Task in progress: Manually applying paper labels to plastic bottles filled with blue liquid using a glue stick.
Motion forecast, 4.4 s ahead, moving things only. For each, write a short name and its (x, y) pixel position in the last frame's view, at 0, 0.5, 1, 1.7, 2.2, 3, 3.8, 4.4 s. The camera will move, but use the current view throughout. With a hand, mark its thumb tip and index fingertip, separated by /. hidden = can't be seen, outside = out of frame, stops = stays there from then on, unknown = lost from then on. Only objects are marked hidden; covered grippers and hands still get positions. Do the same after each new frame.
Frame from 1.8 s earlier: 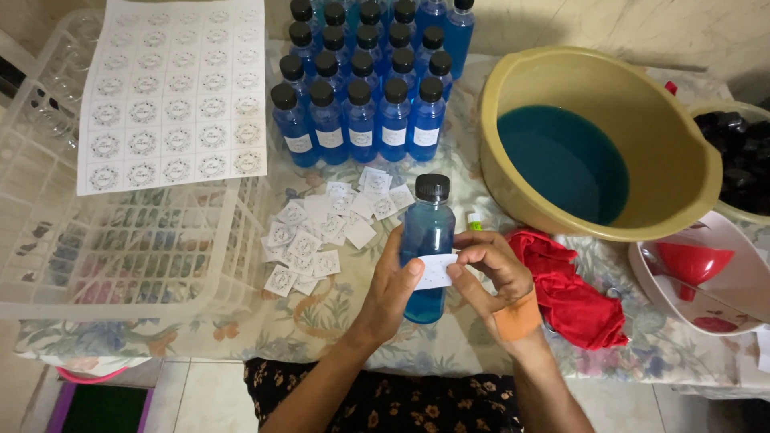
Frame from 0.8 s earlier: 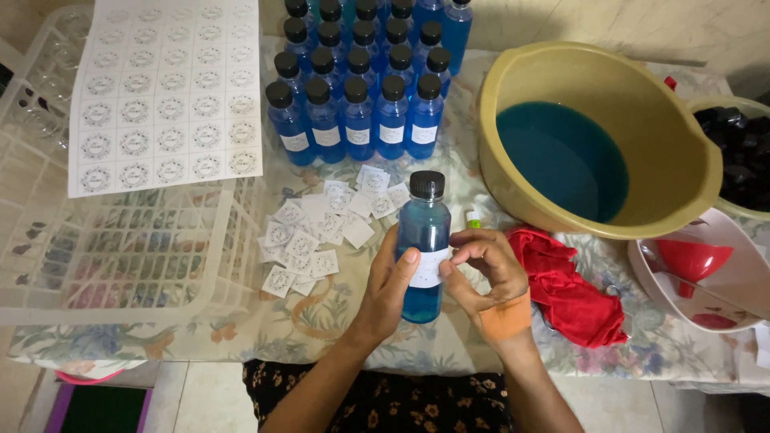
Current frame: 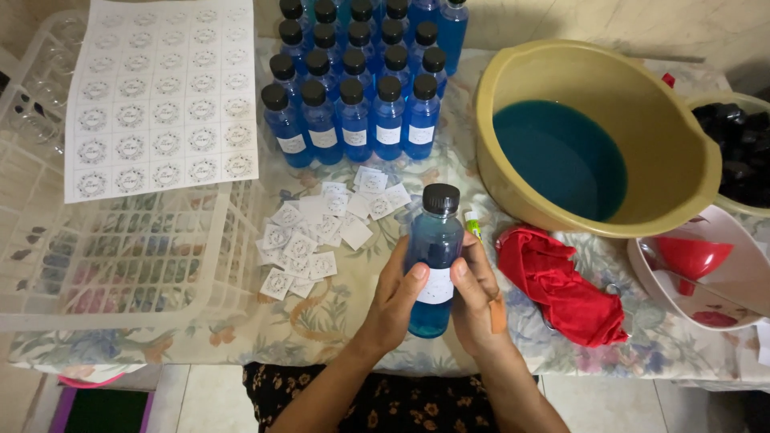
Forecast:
black-capped bottle of blue liquid: (434, 261) (428, 257) (425, 255) (423, 250) (432, 254) (437, 261) (424, 254) (424, 252)
white paper label: (436, 285) (429, 278) (428, 274) (434, 267) (437, 276) (441, 285) (428, 273) (432, 269)
left hand: (422, 265)/(434, 229) (414, 256)/(430, 221) (413, 253)/(428, 218) (419, 254)/(419, 217) (423, 263)/(426, 228) (425, 270)/(433, 231) (411, 255)/(422, 218) (402, 260)/(422, 223)
right hand: (461, 266)/(447, 233) (451, 274)/(441, 235) (444, 285)/(439, 230) (419, 288)/(442, 232) (443, 273)/(446, 236) (468, 263)/(450, 237) (454, 275)/(441, 235) (417, 290)/(442, 236)

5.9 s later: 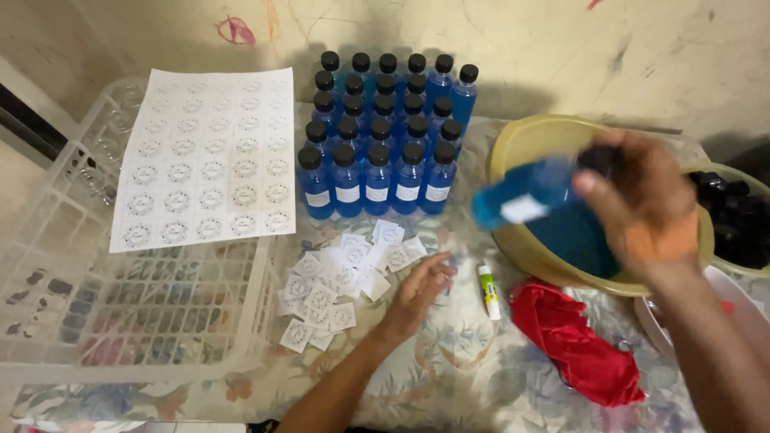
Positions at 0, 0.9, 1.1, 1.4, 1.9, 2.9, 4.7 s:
black-capped bottle of blue liquid: (541, 190) (462, 96) (454, 101) (446, 97) (448, 98) (455, 99) (455, 99)
black-capped bottle of blue liquid: (415, 93) (415, 93) (415, 93) (415, 93) (414, 93) (472, 208) (407, 253)
red cloth: (575, 345) (575, 345) (575, 345) (575, 345) (575, 345) (575, 345) (425, 284)
white paper label: (522, 209) (459, 113) hidden hidden hidden hidden hidden
left hand: (442, 276)/(449, 254) (450, 283)/(458, 266) (450, 281)/(458, 266) (452, 281)/(459, 265) (449, 284)/(458, 268) (415, 272)/(443, 262) (398, 260)/(420, 250)
right hand: (578, 182)/(603, 142) (464, 77)/(471, 56) (455, 89)/(456, 70) (450, 95)/(443, 71) (415, 90)/(408, 70) (492, 162)/(479, 147) (414, 319)/(402, 296)

